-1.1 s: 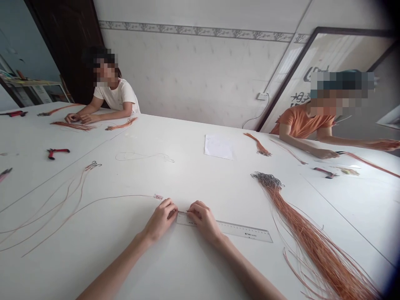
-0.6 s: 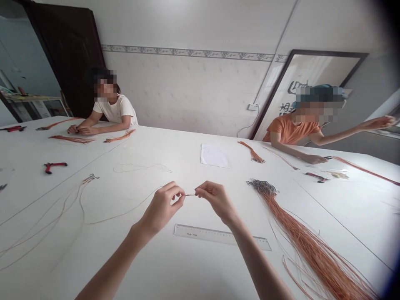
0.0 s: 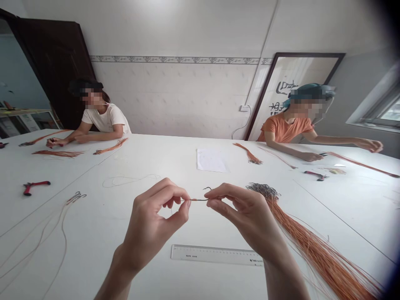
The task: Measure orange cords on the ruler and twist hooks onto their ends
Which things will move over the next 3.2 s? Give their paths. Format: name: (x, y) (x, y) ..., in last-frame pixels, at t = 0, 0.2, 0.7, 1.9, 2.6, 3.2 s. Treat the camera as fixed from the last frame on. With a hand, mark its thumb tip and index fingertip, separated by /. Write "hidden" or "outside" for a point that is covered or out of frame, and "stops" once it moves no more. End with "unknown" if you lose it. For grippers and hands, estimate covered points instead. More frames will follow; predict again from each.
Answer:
orange cord with metal hook: (196, 200) (196, 201) (198, 209) (195, 211) stops
left hand: (184, 199)/(188, 208) (184, 201)/(188, 210) (184, 211)/(190, 218) stops
right hand: (207, 201)/(204, 201) (205, 206)/(202, 202) (212, 209)/(210, 214) (210, 211)/(209, 217) stops

